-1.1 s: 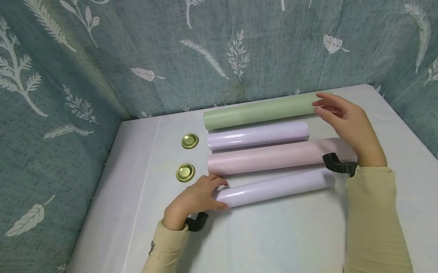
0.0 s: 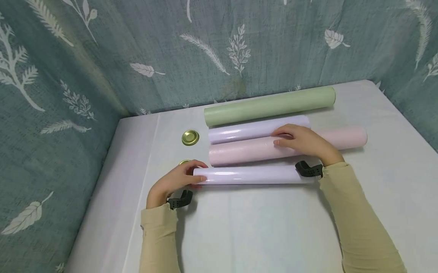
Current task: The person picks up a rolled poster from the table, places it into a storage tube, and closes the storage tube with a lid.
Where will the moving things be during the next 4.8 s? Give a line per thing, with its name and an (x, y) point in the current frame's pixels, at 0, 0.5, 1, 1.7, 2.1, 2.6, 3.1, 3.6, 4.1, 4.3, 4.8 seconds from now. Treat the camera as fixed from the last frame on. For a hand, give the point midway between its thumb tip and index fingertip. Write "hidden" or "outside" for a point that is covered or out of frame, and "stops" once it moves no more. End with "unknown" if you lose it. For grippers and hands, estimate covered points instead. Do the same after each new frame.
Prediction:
lavender rolled poster: (253, 175) (238, 175) (231, 182) (227, 182) (220, 177) (219, 177) (217, 176) (215, 173) (214, 172) (213, 170) (209, 171)
pink storage tube: (287, 146) (288, 146) (294, 148) (297, 149) (302, 148) (308, 144) (311, 138) (314, 132) stops
left hand: (200, 174) (188, 163) (183, 159) (179, 155) (172, 152) (170, 151) (168, 150) (170, 152) (167, 153) stops
right hand: (267, 136) (264, 147) (269, 150) (263, 153) (267, 151) (273, 148) (277, 141) (281, 132) stops

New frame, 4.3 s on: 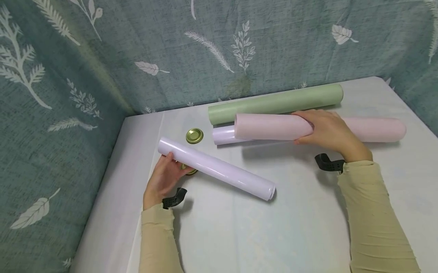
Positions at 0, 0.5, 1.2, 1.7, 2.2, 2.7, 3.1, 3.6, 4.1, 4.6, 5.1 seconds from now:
lavender rolled poster: (217, 168) (213, 169) (197, 155) (186, 147) (181, 144) (184, 145) (186, 146) (191, 151) (195, 154) (201, 156) (204, 156)
pink storage tube: (320, 128) (319, 130) (322, 129) (322, 128) (322, 129) (316, 131) (314, 133) (309, 142) (306, 145) stops
left hand: (173, 150) (169, 150) (151, 147) (142, 149) (138, 152) (140, 151) (141, 150) (148, 149) (145, 149) (153, 150) (156, 150)
right hand: (286, 129) (286, 130) (288, 129) (289, 127) (288, 130) (283, 132) (281, 136) (273, 146) (271, 149) (272, 152) (272, 153)

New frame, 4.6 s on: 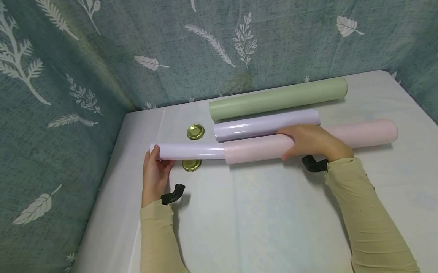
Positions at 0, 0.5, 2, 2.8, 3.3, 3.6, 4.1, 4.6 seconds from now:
left hand: (154, 145) (157, 146) (161, 145) (166, 145) (173, 149) (175, 151) (183, 149) (187, 151)

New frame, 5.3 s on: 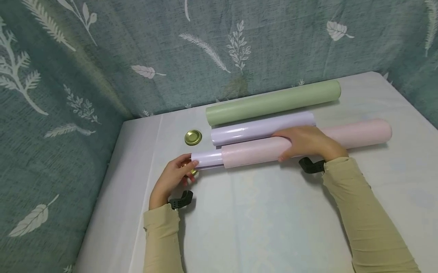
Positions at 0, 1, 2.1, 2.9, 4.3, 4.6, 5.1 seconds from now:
lavender rolled poster: (210, 159) (213, 157) (217, 158) (219, 157) hidden hidden hidden
left hand: (192, 159) (202, 156) (211, 156) (214, 155) (221, 157) (222, 159) (216, 158)

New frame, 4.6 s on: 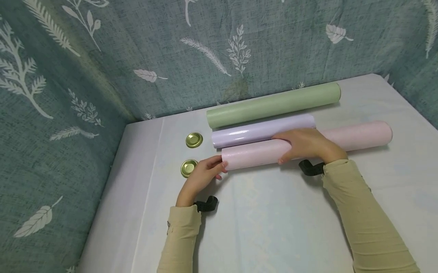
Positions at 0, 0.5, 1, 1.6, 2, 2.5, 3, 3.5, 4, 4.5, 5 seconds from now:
round gold lid: (190, 168) (190, 168) (190, 168) (190, 168) (190, 168) (190, 168) (190, 167) (187, 161) stops
left hand: (222, 161) (217, 160) (200, 152) (179, 154) (181, 157) (187, 161) (191, 164) (189, 157) stops

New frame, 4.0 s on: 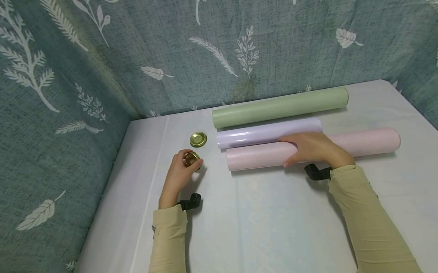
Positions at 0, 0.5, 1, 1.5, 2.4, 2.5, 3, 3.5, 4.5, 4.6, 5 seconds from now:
pink storage tube: (313, 149) (313, 150) (313, 150) (313, 150) (310, 150) (308, 150) (303, 151) stops
round gold lid: (192, 159) (191, 159) (192, 158) (194, 158) (208, 161) (208, 162) (214, 162) stops
left hand: (191, 155) (191, 155) (192, 157) (192, 158) (202, 157) (204, 156) (212, 158) (215, 160) stops
right hand: (274, 153) (274, 153) (274, 153) (274, 154) (271, 153) (271, 153) (266, 155) stops

